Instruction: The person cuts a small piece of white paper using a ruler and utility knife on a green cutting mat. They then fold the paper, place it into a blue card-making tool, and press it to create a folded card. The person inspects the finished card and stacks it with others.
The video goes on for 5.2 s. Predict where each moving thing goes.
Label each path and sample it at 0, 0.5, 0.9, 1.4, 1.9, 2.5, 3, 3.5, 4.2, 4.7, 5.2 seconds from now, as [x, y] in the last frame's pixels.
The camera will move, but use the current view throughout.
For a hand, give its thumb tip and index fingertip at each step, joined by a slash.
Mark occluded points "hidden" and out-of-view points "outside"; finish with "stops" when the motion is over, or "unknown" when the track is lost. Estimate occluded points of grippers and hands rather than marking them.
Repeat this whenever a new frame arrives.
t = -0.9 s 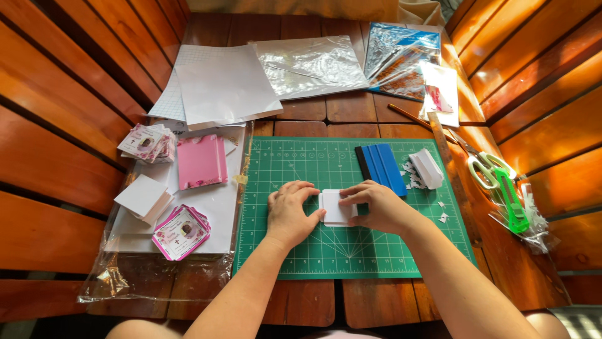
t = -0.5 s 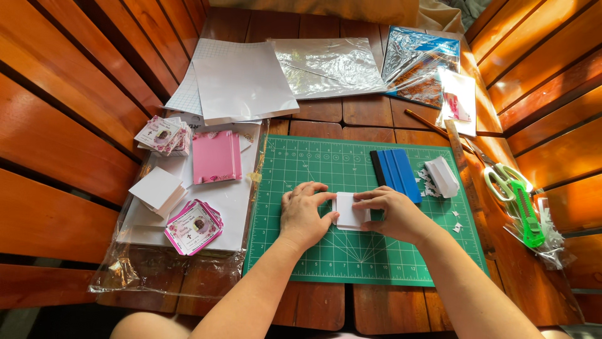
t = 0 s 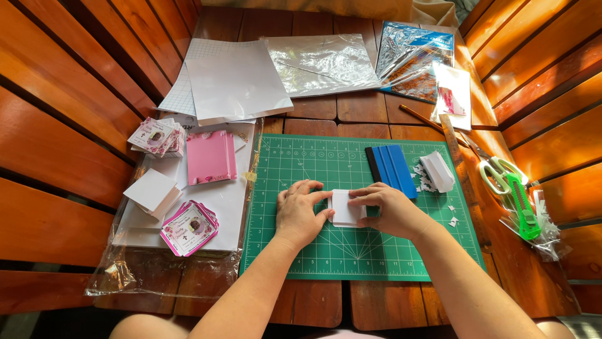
white square card: [348, 206] [349, 206] [340, 200] [243, 213] stops
white square card: [150, 189] [150, 189] [154, 188] [149, 176] [321, 192] [351, 209] stops
left hand: [331, 211]/[332, 196] [298, 200]/[295, 186] [172, 201]/[143, 174] [174, 187]/[145, 172] [298, 186]/[320, 186] [328, 214]/[330, 201] [330, 217]/[331, 198] stops
right hand: [356, 224]/[349, 204] [357, 226]/[349, 208] [346, 218]/[337, 197] [263, 234]/[247, 207] [326, 216]/[331, 188] [361, 225]/[355, 205] [356, 225]/[351, 204] [356, 226]/[351, 204] [356, 226]/[351, 205] [361, 206]/[353, 207] [361, 223]/[354, 206]

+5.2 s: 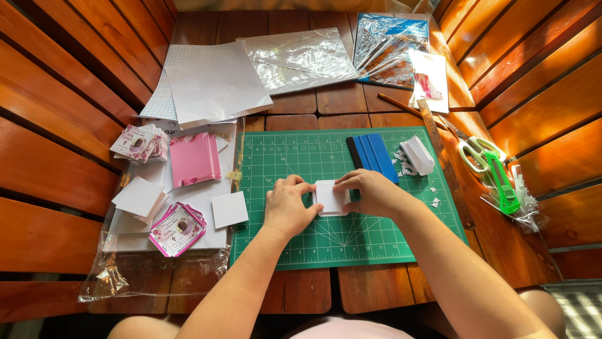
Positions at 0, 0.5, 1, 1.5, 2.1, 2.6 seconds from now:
right hand: [344, 209]/[336, 194] [344, 211]/[337, 189] [345, 211]/[337, 189] [345, 212]/[337, 191] [339, 209]/[330, 179] [339, 214]/[331, 179]

